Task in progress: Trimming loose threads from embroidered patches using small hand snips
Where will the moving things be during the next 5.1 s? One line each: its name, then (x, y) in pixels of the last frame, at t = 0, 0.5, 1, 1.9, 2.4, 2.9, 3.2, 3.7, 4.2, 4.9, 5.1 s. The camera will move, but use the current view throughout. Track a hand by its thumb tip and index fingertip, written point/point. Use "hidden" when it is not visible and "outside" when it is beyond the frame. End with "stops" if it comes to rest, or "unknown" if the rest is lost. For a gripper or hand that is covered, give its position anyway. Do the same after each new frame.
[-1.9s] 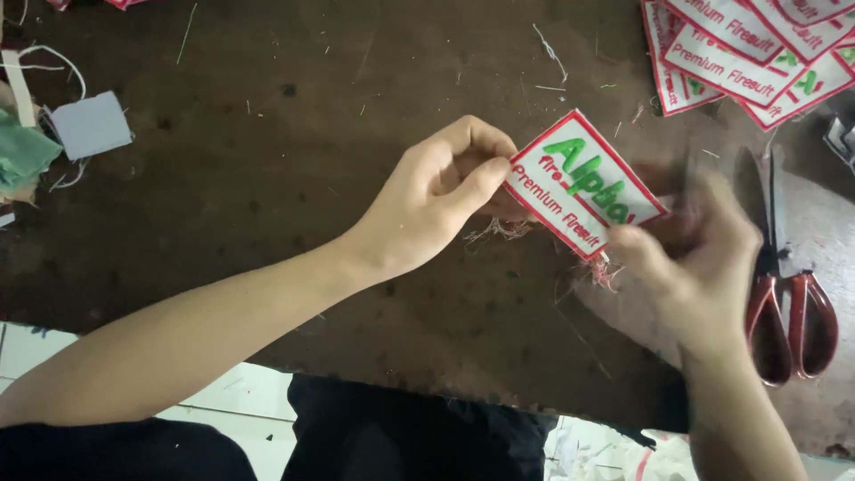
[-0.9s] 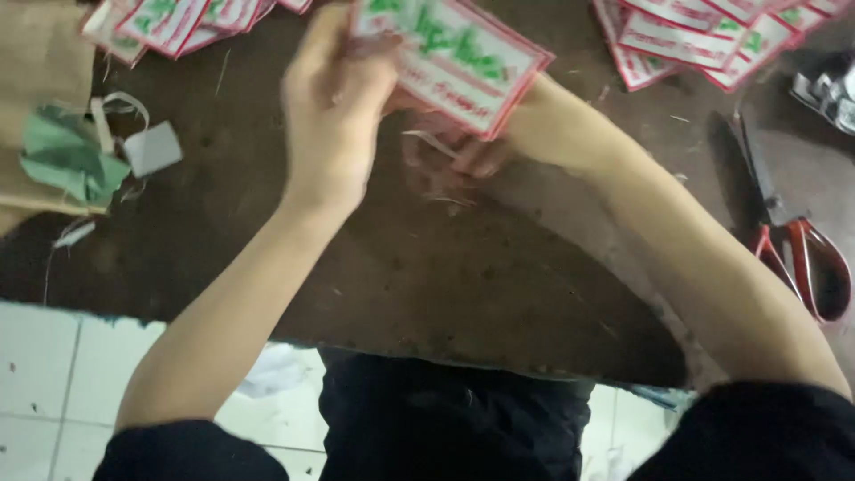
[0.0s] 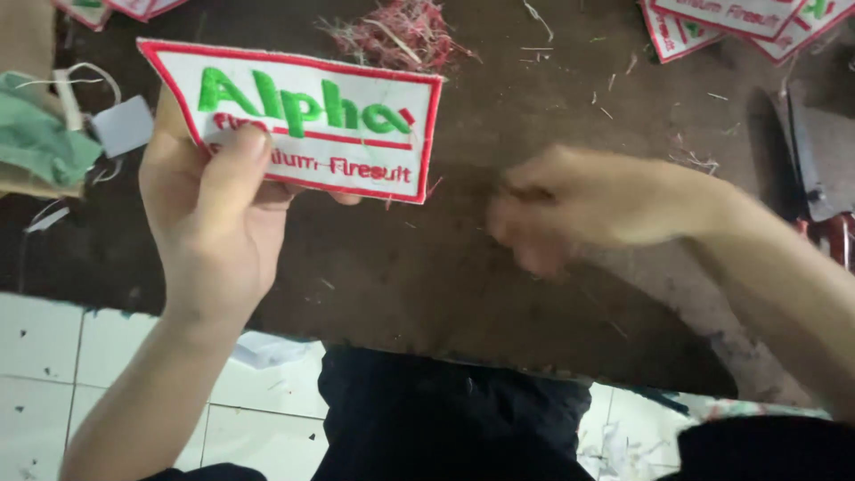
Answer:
white Alpha embroidered patch with red border: (305, 123) (533, 113) (521, 129) (511, 127) (515, 135) (490, 87) (492, 96) (505, 118) stops
small thread snips with yellow handle: (532, 195) (785, 24) (616, 152) (593, 167) (589, 206) (581, 218) (597, 162) (630, 159) (615, 160) (601, 164) (600, 163)
left hand: (269, 131)/(269, 88) (497, 134)/(495, 123) (503, 145)/(520, 163) (512, 157)/(527, 173) (518, 159)/(541, 169) (485, 113)/(509, 128) (488, 119)/(521, 133) (498, 140)/(530, 154) (492, 126)/(524, 146) stops
right hand: (500, 211)/(535, 251) (702, 63)/(665, 90) (599, 165)/(626, 132) (572, 183)/(615, 163) (595, 205)/(586, 144) (582, 219)/(579, 186) (580, 176)/(610, 173) (601, 169)/(628, 163) (587, 175)/(627, 145) (573, 177)/(607, 163) (576, 176)/(607, 163)

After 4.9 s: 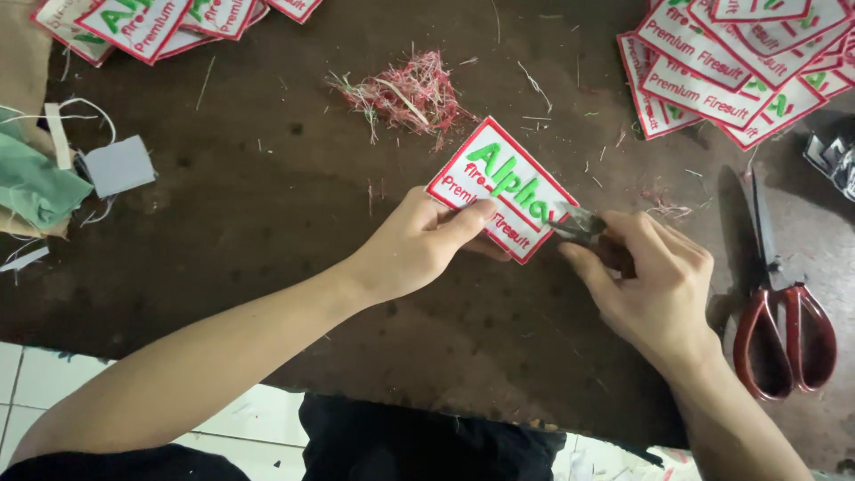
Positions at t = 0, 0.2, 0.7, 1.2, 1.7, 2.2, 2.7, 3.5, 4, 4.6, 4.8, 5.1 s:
white Alpha embroidered patch with red border: (502, 190) (505, 190) (502, 184) (502, 183) (515, 199) (495, 178) (513, 212) (475, 154) (493, 173) stops
small thread snips with yellow handle: (592, 232) (592, 232) (588, 239) (584, 251) (595, 253) (619, 255) (577, 271) (544, 281) (547, 280) (553, 275) stops
left hand: (497, 205)/(526, 217) (498, 206)/(529, 220) (496, 203)/(522, 208) (496, 202)/(522, 209) (509, 223)/(524, 227) (491, 193)/(514, 191) (501, 217)/(516, 220) (484, 186)/(502, 170) (500, 203)/(516, 189) stops
right hand: (566, 242)/(598, 233) (569, 242)/(598, 232) (565, 253)/(592, 232) (565, 257)/(590, 250) (547, 263)/(559, 261) (592, 260)/(607, 265) (562, 291)/(571, 276) (535, 269)/(541, 282) (543, 261)/(544, 279) (553, 257)/(541, 274) (552, 259)/(539, 276) (559, 255)/(545, 272)

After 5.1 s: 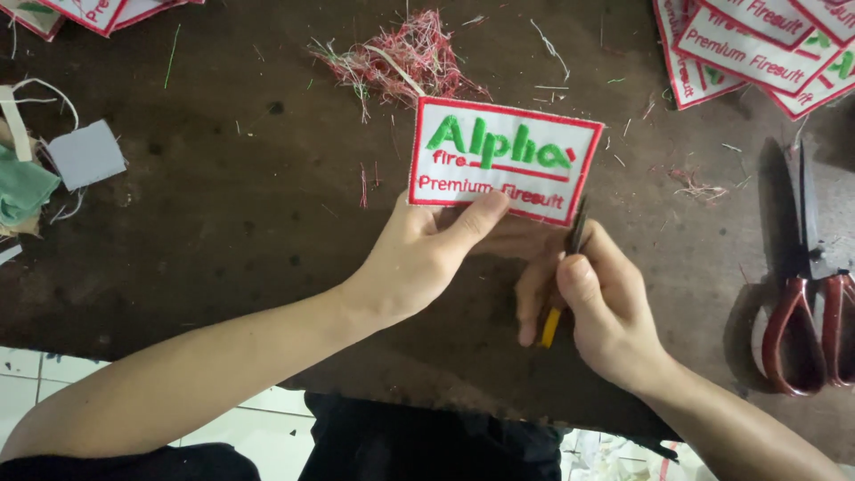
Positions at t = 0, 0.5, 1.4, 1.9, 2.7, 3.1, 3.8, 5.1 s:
white Alpha embroidered patch with red border: (504, 160) (513, 174) (492, 161) (498, 163) (509, 179) stops
small thread snips with yellow handle: (566, 270) (608, 240) (607, 234) (634, 231) (591, 241) (590, 240) (595, 243) (619, 240)
left hand: (502, 196)/(524, 177) (507, 199)/(520, 213) (483, 183)/(488, 204) (486, 185)/(491, 217) (502, 205)/(536, 213) (505, 214)/(538, 201) (508, 220)/(546, 208) (497, 205)/(513, 220)
right hand: (571, 256)/(555, 270) (555, 239)/(547, 236) (591, 240)/(617, 230) (604, 232)/(637, 229) (559, 259)/(608, 261) (564, 256)/(601, 251) (567, 250)/(606, 256) (591, 239)/(630, 196)

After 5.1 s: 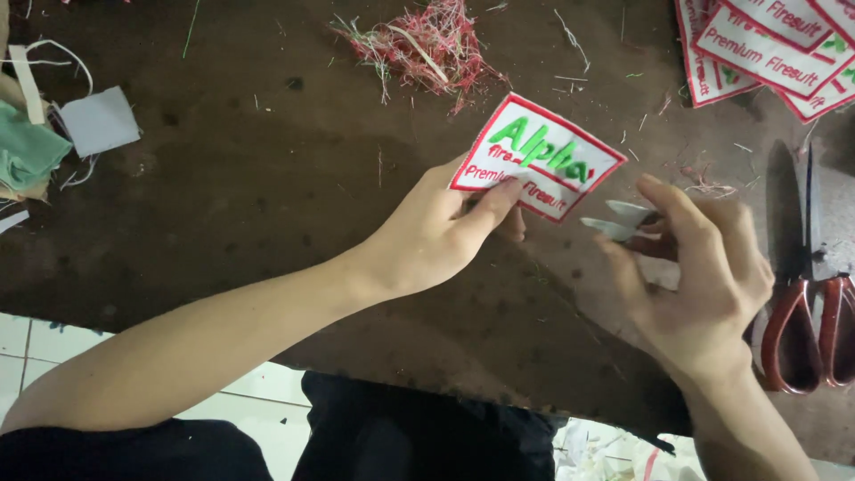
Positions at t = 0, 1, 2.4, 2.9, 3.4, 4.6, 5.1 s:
white Alpha embroidered patch with red border: (536, 158) (551, 165) (566, 182) (580, 189) stops
small thread snips with yellow handle: (635, 228) (592, 220) (594, 217) (595, 218) (606, 219) (594, 226) (586, 229)
left hand: (518, 186)/(532, 204) (526, 192)/(541, 222) (532, 194)/(535, 188) (533, 218)/(560, 175) (533, 215)/(565, 179) (540, 213)/(553, 197) (543, 216)/(553, 202)
right hand: (606, 227)/(648, 184) (574, 237)/(615, 208) (572, 226)/(627, 211) (573, 232)/(627, 212) (583, 232)/(636, 209) (579, 243)/(619, 221) (568, 245)/(614, 230)

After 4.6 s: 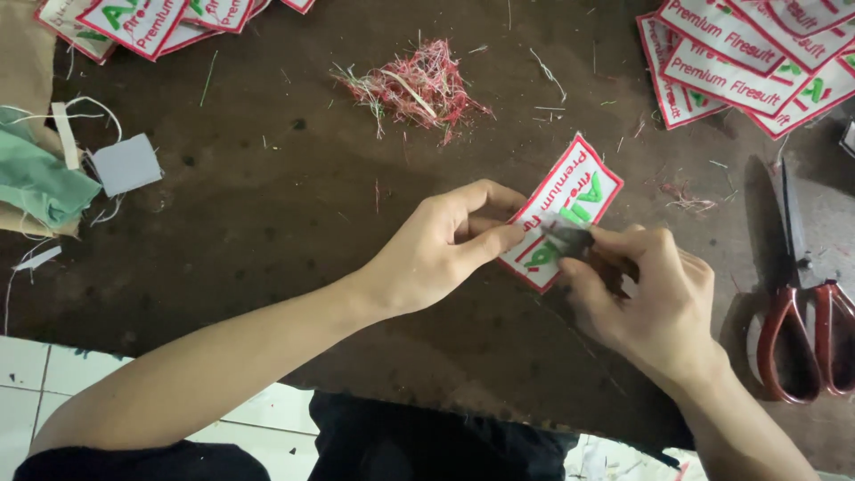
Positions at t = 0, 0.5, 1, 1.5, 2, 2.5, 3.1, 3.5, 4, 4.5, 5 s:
white Alpha embroidered patch with red border: (561, 211) (561, 215) (571, 217) (539, 256) (542, 252) (538, 253) (547, 249) (553, 204) (556, 206) stops
small thread snips with yellow handle: (581, 243) (572, 246) (567, 244) (564, 243) (586, 243) (580, 247) (602, 239) (580, 242) (571, 242) stops
left hand: (524, 232)/(537, 217) (527, 235)/(537, 222) (523, 251)/(547, 235) (509, 250)/(536, 174) (506, 240)/(530, 166) (502, 237)/(530, 173) (507, 239)/(533, 180) (520, 239)/(532, 203) (520, 239)/(533, 223) stops
right hand: (568, 260)/(604, 238) (556, 262)/(598, 246) (547, 256)/(588, 241) (552, 258)/(583, 234) (573, 249)/(600, 245) (566, 256)/(596, 244) (578, 253)/(622, 228) (558, 254)/(607, 231) (557, 259)/(597, 229) stops

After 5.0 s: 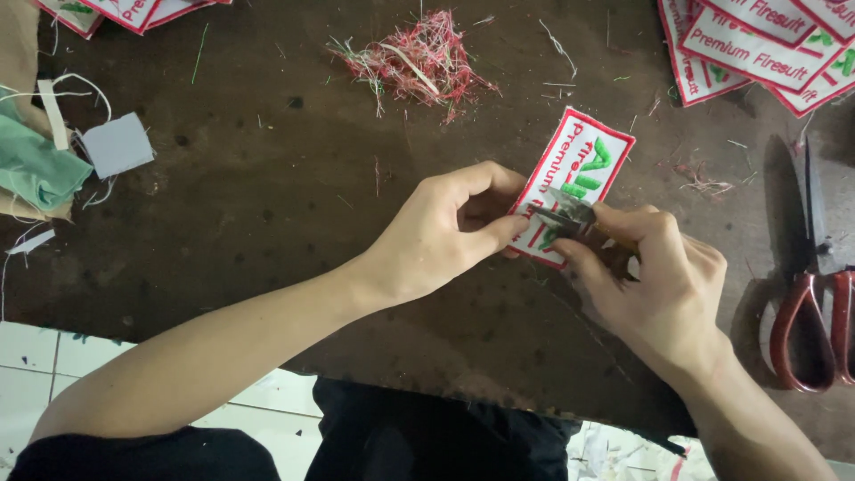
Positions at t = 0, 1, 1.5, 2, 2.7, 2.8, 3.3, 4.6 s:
white Alpha embroidered patch with red border: (569, 186) (491, 141) (496, 147) (492, 155) (489, 156) (492, 158) (516, 179) (545, 254)
small thread snips with yellow handle: (581, 223) (589, 224) (586, 221) (586, 221) (577, 232) (575, 230) (587, 227) (640, 232)
left hand: (528, 225)/(540, 204) (507, 199)/(506, 206) (520, 207)/(523, 201) (525, 217)/(530, 211) (520, 213)/(526, 213) (525, 217)/(528, 216) (511, 197)/(519, 218) (528, 252)/(543, 256)
right hand: (561, 240)/(608, 217) (569, 241)/(622, 211) (565, 242)/(623, 211) (564, 242)/(619, 213) (560, 252)/(606, 221) (560, 251)/(605, 231) (573, 243)/(620, 223) (591, 222)/(586, 238)

